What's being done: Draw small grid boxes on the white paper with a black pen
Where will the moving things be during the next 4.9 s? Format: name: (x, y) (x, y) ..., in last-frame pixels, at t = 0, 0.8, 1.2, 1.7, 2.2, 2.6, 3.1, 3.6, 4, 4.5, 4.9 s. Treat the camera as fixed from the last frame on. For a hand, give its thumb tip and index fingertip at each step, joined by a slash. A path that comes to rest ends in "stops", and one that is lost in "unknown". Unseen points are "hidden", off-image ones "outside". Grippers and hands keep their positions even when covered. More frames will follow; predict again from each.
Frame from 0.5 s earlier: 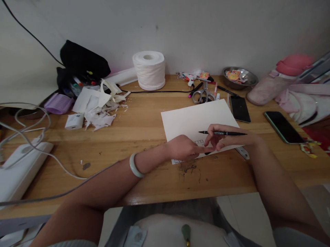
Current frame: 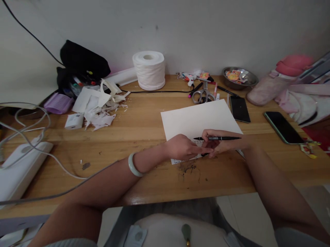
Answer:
black pen: (218, 139) (217, 142) (221, 132) (210, 132) (212, 131) (218, 132) (228, 169) (224, 170) (229, 161) (230, 166) (215, 175)
right hand: (212, 157)/(209, 143) (215, 153)/(208, 143) (214, 132)/(212, 137) (203, 138)/(204, 141) (205, 137)/(205, 141) (210, 135)/(212, 140) (213, 165)/(209, 163) (212, 167)/(207, 162) (215, 159)/(212, 157) (215, 163)/(210, 161) (210, 167)/(201, 163)

